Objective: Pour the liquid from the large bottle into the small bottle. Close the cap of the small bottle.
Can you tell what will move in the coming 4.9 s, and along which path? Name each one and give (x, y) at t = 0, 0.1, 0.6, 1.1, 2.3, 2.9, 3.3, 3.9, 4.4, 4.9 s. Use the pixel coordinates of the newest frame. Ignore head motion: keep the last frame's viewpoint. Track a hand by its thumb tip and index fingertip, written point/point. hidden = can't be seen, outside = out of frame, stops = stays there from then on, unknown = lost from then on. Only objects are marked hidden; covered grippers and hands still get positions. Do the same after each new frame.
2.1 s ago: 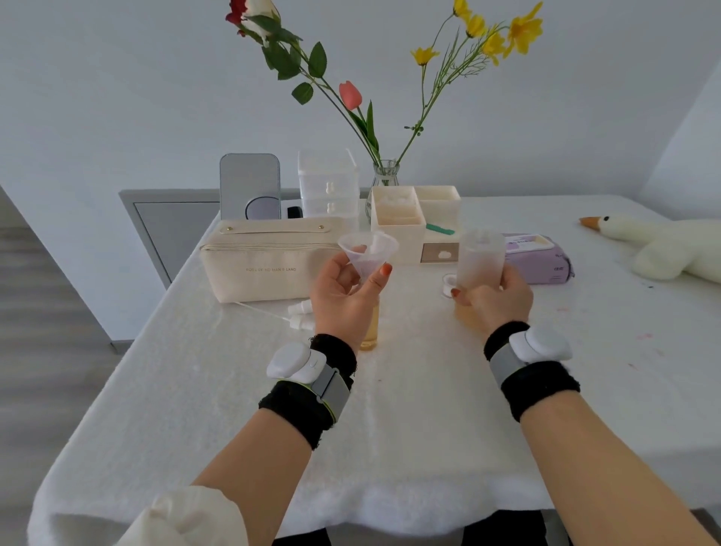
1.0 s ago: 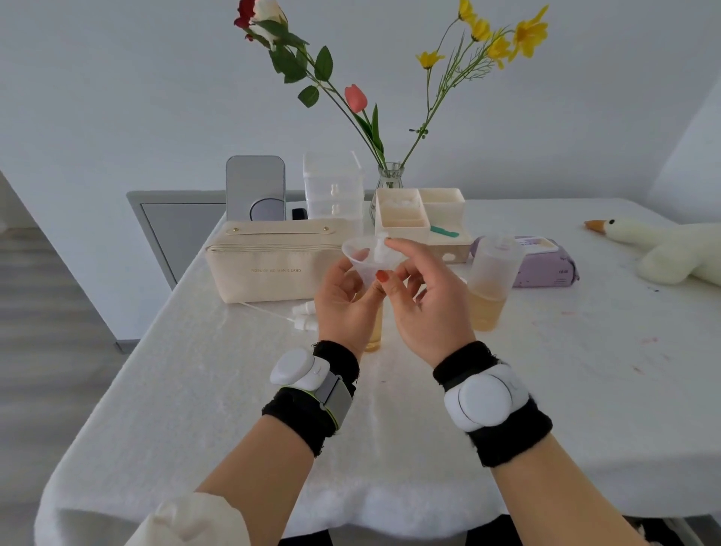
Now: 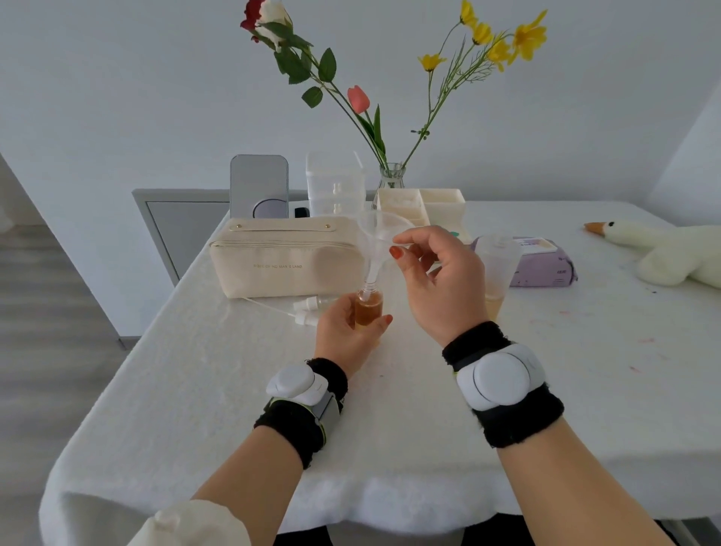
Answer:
clear plastic funnel: (382, 234) (385, 230) (389, 226) (393, 223) (422, 223) (428, 187) (404, 207) (404, 209) (397, 211) (397, 211)
small clear spray bottle: (367, 312) (367, 312) (368, 312) (368, 312) (369, 312) (368, 312) (369, 313) (369, 312) (356, 303) (284, 271)
white spray cap with tube: (304, 320) (304, 320) (304, 320) (304, 320) (304, 320) (304, 320) (304, 320) (304, 320) (304, 320) (324, 322)
left hand: (388, 317)/(372, 300) (387, 317)/(371, 300) (387, 318)/(371, 301) (387, 317)/(371, 301) (386, 319)/(372, 304) (386, 319)/(372, 305) (387, 320)/(372, 305) (388, 320)/(373, 303) (377, 308)/(362, 291) (306, 272)/(293, 261)
right hand: (398, 247)/(397, 242) (401, 245)/(401, 241) (406, 243)/(406, 240) (407, 241)/(407, 239) (443, 229)/(445, 227) (431, 188)/(431, 185) (423, 217)/(425, 216) (424, 229)/(428, 221) (397, 256)/(409, 248) (315, 328)/(324, 309)

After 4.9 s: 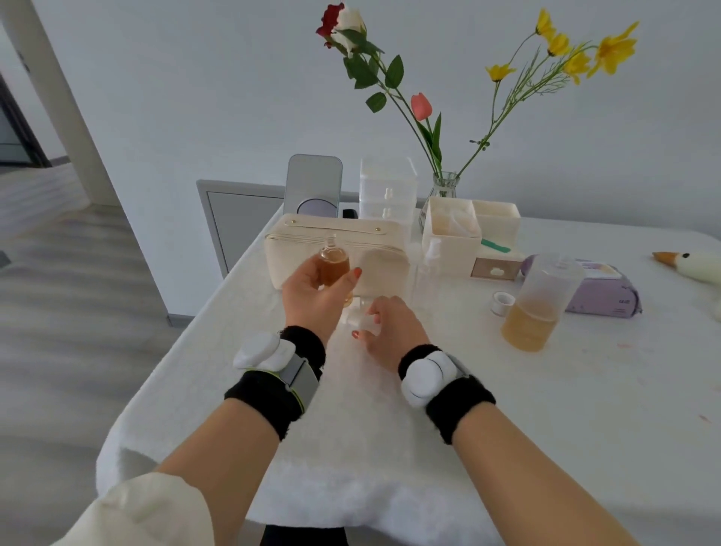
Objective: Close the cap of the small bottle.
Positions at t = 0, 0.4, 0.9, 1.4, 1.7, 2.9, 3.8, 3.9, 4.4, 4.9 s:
small clear spray bottle: (333, 269) (305, 267) (311, 280) (313, 283) (320, 287) (360, 298) (362, 304) (360, 304) (363, 308) (340, 302)
white spray cap with tube: (365, 323) (361, 315) (387, 229) (405, 227) (391, 241) (378, 269) (383, 271) (382, 272) (381, 278) (357, 270)
left hand: (354, 272)/(343, 260) (328, 271)/(316, 257) (334, 283)/(320, 264) (337, 288)/(324, 269) (343, 294)/(333, 273) (384, 307)/(376, 286) (387, 311)/(380, 295) (384, 311)/(377, 300) (385, 316)/(380, 303) (367, 306)/(355, 289)
right hand: (356, 328)/(366, 310) (358, 315)/(362, 313) (404, 233)/(391, 223) (422, 231)/(410, 220) (408, 243)/(393, 233) (359, 256)/(388, 255) (363, 273)/(389, 285) (351, 271)/(383, 275) (371, 285)/(379, 281) (347, 289)/(367, 285)

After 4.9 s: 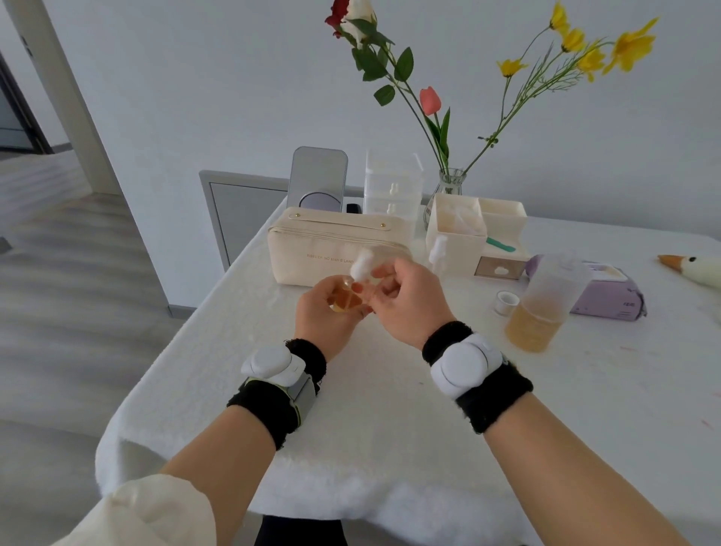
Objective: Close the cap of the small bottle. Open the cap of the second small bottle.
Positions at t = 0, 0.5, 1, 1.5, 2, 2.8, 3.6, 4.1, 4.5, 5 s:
small clear spray bottle: (344, 297) (307, 279) (307, 281) (309, 288) stops
white spray cap with tube: (362, 266) (308, 245) stops
small clear spray bottle: (434, 274) (434, 274) (434, 274) (437, 290) (443, 294) (438, 311) stops
white spray cap with tube: (439, 249) (439, 249) (439, 249) (451, 244) (464, 261) (470, 299) (469, 293) stops
left hand: (371, 301)/(359, 285) (331, 277)/(310, 265) (332, 281)/(292, 262) (394, 298)/(382, 262) (438, 300)/(427, 276) (429, 322)/(430, 300) (429, 321)/(429, 296) stops
right hand: (352, 285)/(372, 281) (414, 302)/(452, 297) (416, 302)/(434, 297) (411, 301)/(426, 308) (448, 294)/(451, 285) (456, 289)/(455, 298) (456, 285)/(460, 299) (458, 292)/(459, 289) (458, 290)/(459, 287) (459, 287)/(460, 296)

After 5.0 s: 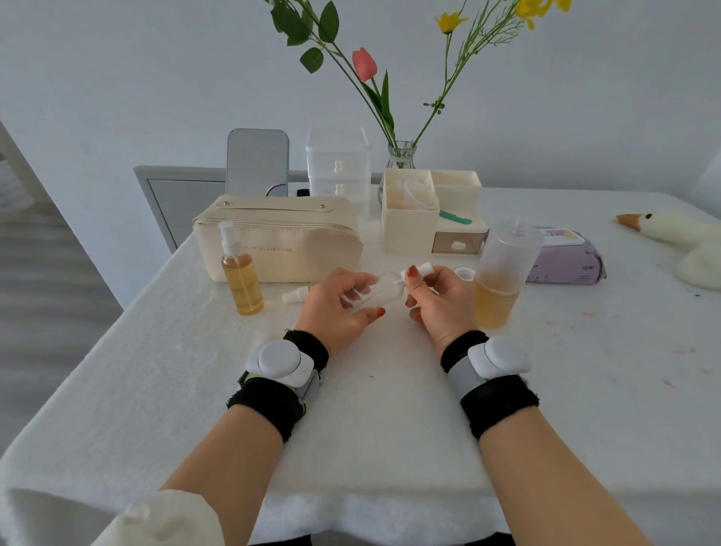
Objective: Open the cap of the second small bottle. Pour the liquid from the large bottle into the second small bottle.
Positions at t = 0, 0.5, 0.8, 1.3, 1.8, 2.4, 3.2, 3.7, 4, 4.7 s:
clear plastic funnel: (412, 193) (412, 193) (412, 193) (412, 193) (412, 193) (412, 193) (396, 145) (385, 161) (378, 159) (361, 215)
small clear spray bottle: (376, 290) (376, 291) (371, 286) (339, 271) (339, 271) (354, 276) (359, 275) (357, 280) (359, 278) (359, 272)
white spray cap with tube: (419, 272) (418, 272) (419, 260) (461, 174) (413, 290) (407, 308) stops
left hand: (381, 308)/(378, 277) (380, 309)/(378, 279) (379, 304)/(375, 273) (357, 286)/(342, 269) (364, 286)/(342, 271) (377, 293)/(354, 274) (376, 291)/(356, 275) (377, 290)/(356, 274) (378, 291)/(358, 274) (390, 258)/(373, 256)
right hand: (408, 267)/(411, 277) (409, 272)/(408, 273) (409, 259)/(411, 260) (452, 171)/(455, 174) (406, 291)/(413, 280) (416, 213)/(425, 200) (416, 142)/(411, 143) (411, 160)/(407, 160) (409, 164)/(400, 159) (382, 216)/(378, 217)

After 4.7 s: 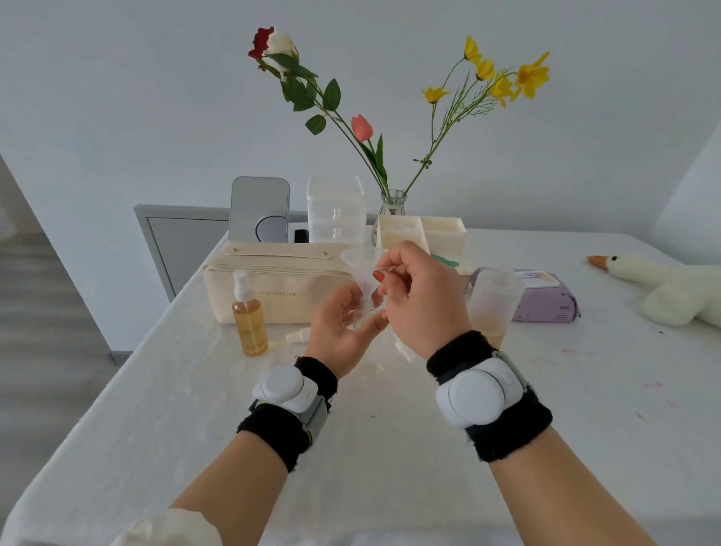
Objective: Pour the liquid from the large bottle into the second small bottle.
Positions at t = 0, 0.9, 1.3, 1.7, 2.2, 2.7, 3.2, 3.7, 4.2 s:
large frosted bottle: (493, 307) (491, 316) (471, 294) (448, 241) (422, 220) (421, 215) (424, 219) (428, 220) (423, 217)
clear plastic funnel: (365, 268) (362, 273) (371, 273) (363, 263) (347, 264) (351, 265) (352, 266) (358, 267) (361, 268)
small clear spray bottle: (363, 319) (371, 322) (375, 324) (368, 325) (356, 328) (359, 332) (360, 333) (363, 335) (365, 336)
left hand: (390, 306)/(375, 304) (366, 295)/(373, 301) (375, 297)/(381, 300) (367, 290)/(369, 295) (356, 287)/(357, 297) (362, 288)/(361, 302) (364, 290)/(366, 302) (368, 290)/(371, 302) (369, 292)/(372, 305)
right hand: (384, 270)/(381, 272) (445, 318)/(508, 308) (438, 309)/(480, 277) (453, 276)/(440, 219) (441, 251)/(398, 211) (440, 239)/(398, 207) (441, 239)/(403, 211) (447, 240)/(408, 214) (448, 233)/(400, 212)

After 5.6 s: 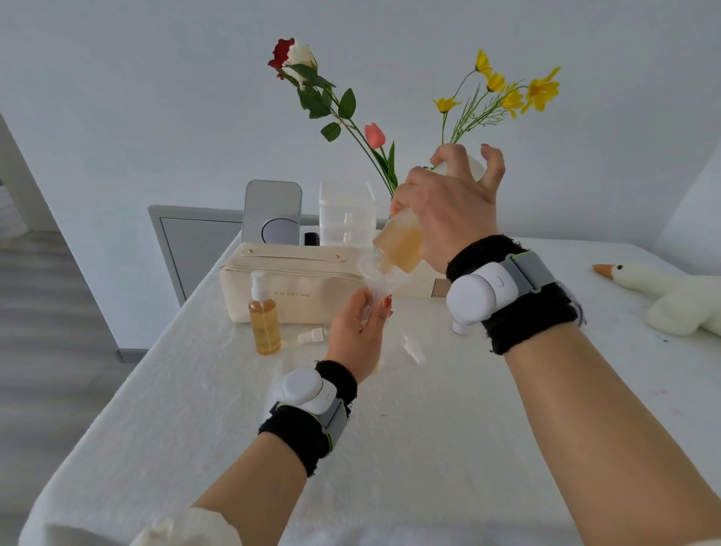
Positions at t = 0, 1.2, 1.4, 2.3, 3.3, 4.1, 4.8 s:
right hand: (443, 233)/(403, 214) (437, 228)/(400, 213) (435, 230)/(399, 214) (437, 231)/(402, 217) (432, 230)/(396, 217) stops

